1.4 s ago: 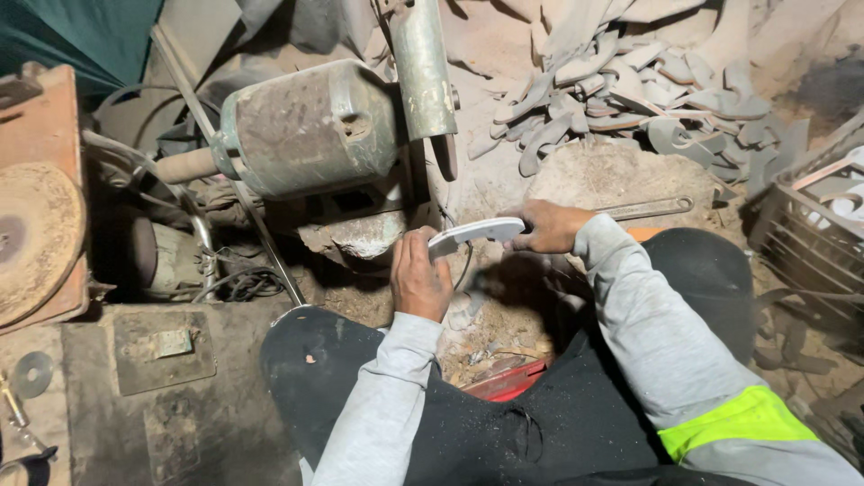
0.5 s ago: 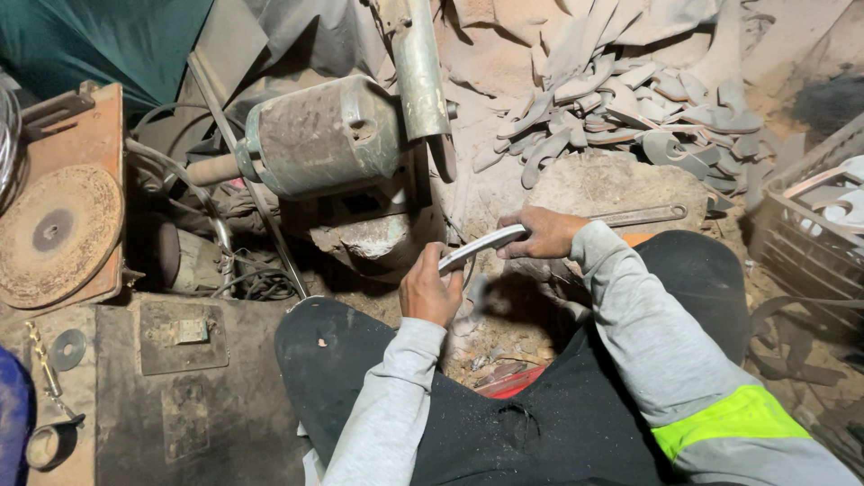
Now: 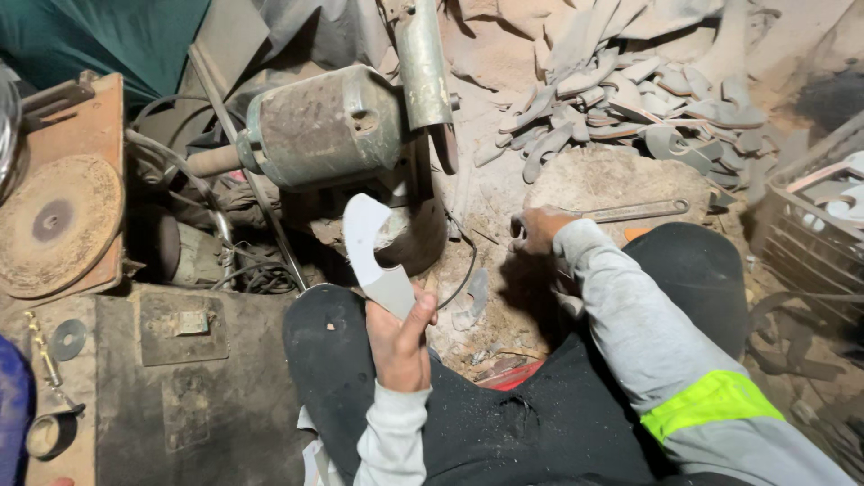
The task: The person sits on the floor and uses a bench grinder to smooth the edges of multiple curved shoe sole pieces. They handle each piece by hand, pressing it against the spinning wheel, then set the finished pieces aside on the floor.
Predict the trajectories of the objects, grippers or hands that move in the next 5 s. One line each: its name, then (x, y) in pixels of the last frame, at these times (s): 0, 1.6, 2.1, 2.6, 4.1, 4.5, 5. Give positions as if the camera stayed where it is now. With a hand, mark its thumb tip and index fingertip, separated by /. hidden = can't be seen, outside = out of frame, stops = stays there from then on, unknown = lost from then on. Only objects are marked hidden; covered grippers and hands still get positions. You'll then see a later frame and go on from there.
white and grey curved sole piece: (367, 257) (528, 310) (287, 386) hidden hidden hidden hidden
grey curved sole piece with orange-striped edge: hidden hidden hidden hidden (572, 95) (512, 189) (494, 186)
left hand: (428, 296)/(410, 284) (523, 367)/(502, 334) (273, 386)/(252, 382) (324, 332)/(312, 324) (500, 263)/(468, 231) (526, 245)/(505, 222) (527, 225)/(538, 225)
right hand: (509, 250)/(518, 236) (509, 247)/(517, 222) (518, 258)/(525, 237) (594, 161)/(606, 156) (592, 76)/(612, 62) (519, 165)/(532, 164) (481, 157)/(487, 160)

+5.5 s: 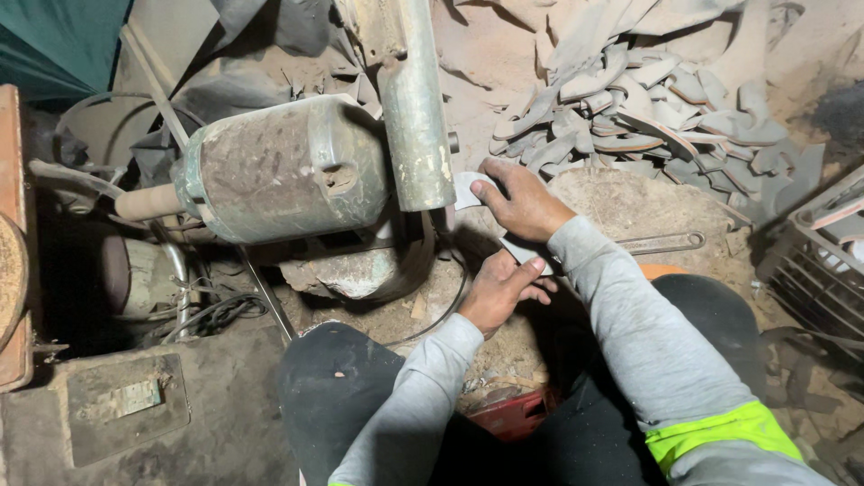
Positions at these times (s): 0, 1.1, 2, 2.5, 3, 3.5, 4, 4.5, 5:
grey curved sole piece with orange-striped edge: (497, 219) (495, 221) (511, 234) (487, 239) (479, 202) (474, 195) (468, 196) (471, 170) (468, 204)
left hand: (539, 261)/(551, 258) (541, 267)/(549, 265) (530, 283)/(505, 255) (523, 280)/(522, 278) (569, 219)/(583, 195) (545, 263)/(557, 244) (499, 253)/(508, 248) (483, 229)/(486, 227) (527, 255)/(527, 264)
right hand: (474, 184)/(481, 181) (473, 189)/(479, 183) (494, 211)/(513, 198) (484, 225)/(500, 223) (482, 203)/(495, 193) (480, 197)/(498, 189) (473, 198)/(484, 184) (469, 164)/(482, 155) (476, 207)/(488, 194)

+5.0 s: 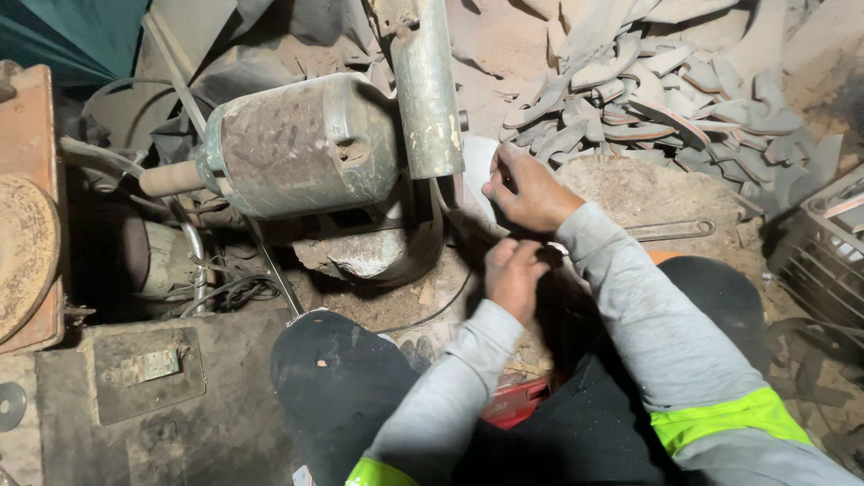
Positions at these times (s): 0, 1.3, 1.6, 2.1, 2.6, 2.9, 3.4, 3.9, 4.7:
grey curved sole piece with orange-striped edge: (478, 186) (525, 223) (497, 205) (489, 198) (493, 208) (501, 236) (494, 207) (491, 205) (486, 208)
left hand: (536, 238)/(535, 247) (500, 239)/(496, 239) (499, 250)/(508, 259) (482, 239)/(494, 245) (489, 257)/(499, 267) (498, 287)/(495, 279) (566, 251)/(568, 261) (568, 246)/(569, 262) (477, 241)/(469, 227)
right hand: (485, 189)/(498, 176) (515, 213)/(515, 204) (491, 184)/(489, 182) (482, 173)/(487, 173) (482, 190)/(488, 188) (506, 222)/(500, 206) (489, 186)/(492, 190) (485, 183)/(490, 182) (494, 181)/(490, 172)

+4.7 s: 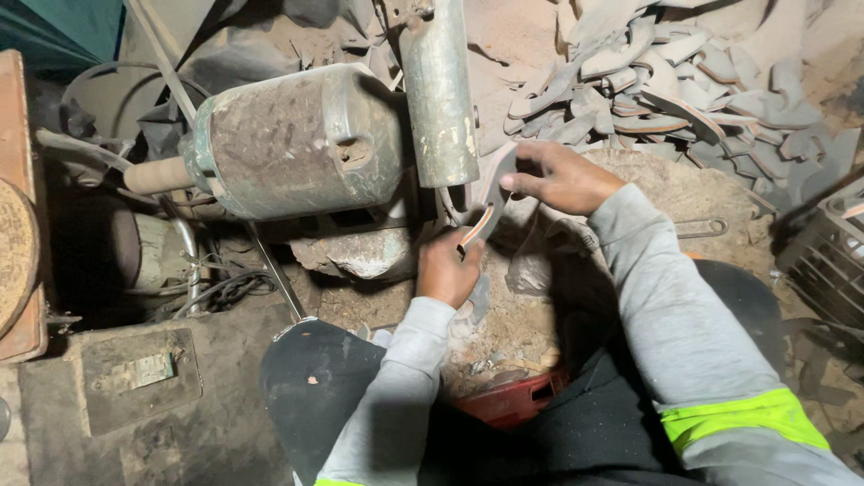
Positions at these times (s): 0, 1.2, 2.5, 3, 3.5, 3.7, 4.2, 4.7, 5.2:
grey curved sole piece with orange-striped edge: (491, 205) (497, 212) (496, 222) (498, 224) (499, 197) (498, 194) (518, 219) (548, 218) (497, 184)
left hand: (482, 239)/(473, 223) (523, 237)/(541, 223) (501, 269)/(496, 255) (534, 251)/(551, 237) (525, 221)/(543, 207) (526, 224)/(539, 206) (519, 257)/(514, 250) (497, 235)/(517, 242) (514, 233)/(497, 204)
right hand: (502, 179)/(497, 168) (487, 162)/(494, 168) (510, 205)/(508, 200) (488, 181)/(495, 172) (483, 148)/(497, 148) (483, 149)/(501, 156) (533, 201)/(526, 167) (544, 204)/(546, 192) (509, 198)/(511, 184)

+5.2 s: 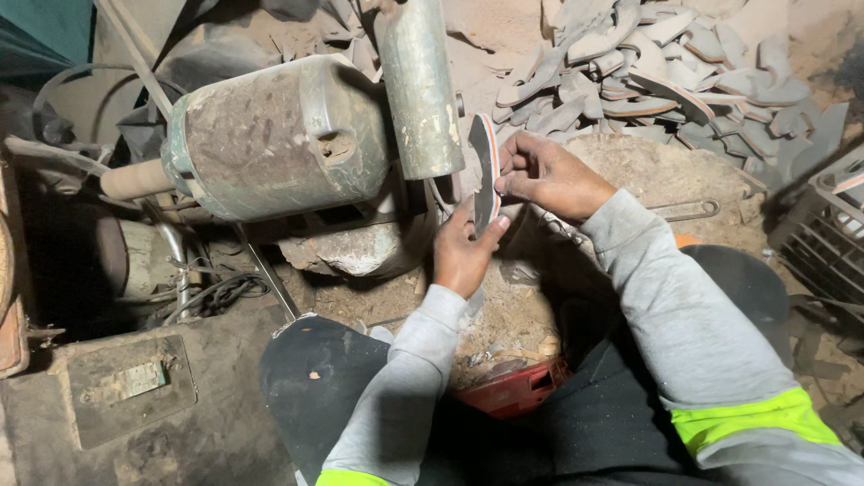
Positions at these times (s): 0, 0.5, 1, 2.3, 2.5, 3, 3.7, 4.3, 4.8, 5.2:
grey curved sole piece with orange-striped edge: (486, 173) (469, 156) (465, 169) (463, 182) (467, 199) (466, 194) (481, 187) (466, 181) (466, 179) (479, 227)
left hand: (505, 222)/(487, 194) (482, 216)/(486, 219) (477, 215)/(474, 206) (483, 233)/(478, 204) (490, 253)/(482, 215) (485, 250)/(477, 214) (489, 241)/(466, 205) (482, 220)/(478, 201) (480, 220)/(478, 201) (481, 267)/(464, 231)
right hand: (499, 187)/(500, 173) (476, 178)/(479, 159) (468, 178)/(474, 159) (470, 194)/(472, 167) (475, 219)/(476, 189) (471, 210)/(476, 180) (496, 203)/(490, 178) (474, 178)/(474, 151) (471, 176)/(472, 152) (497, 247)/(479, 220)

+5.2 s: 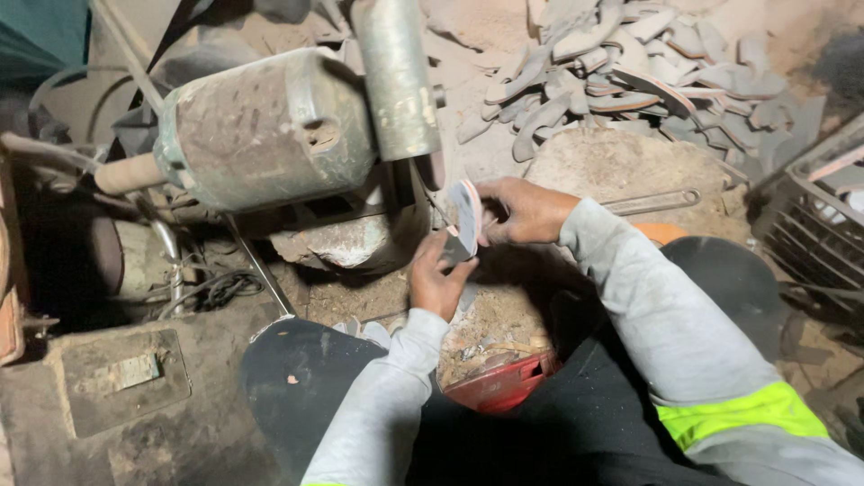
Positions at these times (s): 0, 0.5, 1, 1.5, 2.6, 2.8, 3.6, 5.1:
grey curved sole piece with orange-striped edge: (466, 219) (470, 190) (454, 202) (483, 203) (455, 183) (457, 187) (457, 181) (468, 187)
left hand: (469, 258)/(452, 223) (481, 247)/(463, 209) (479, 259)/(470, 222) (467, 250)/(457, 212) (460, 221)/(464, 204) (467, 234)/(463, 203) (465, 227)/(467, 198) (474, 243)/(455, 202)
right hand: (483, 237)/(465, 211) (483, 199)/(475, 171) (461, 220)/(462, 192) (491, 200)/(487, 165) (455, 177)/(462, 157) (457, 191)/(462, 172) (458, 182)/(463, 160) (470, 195)/(472, 171)

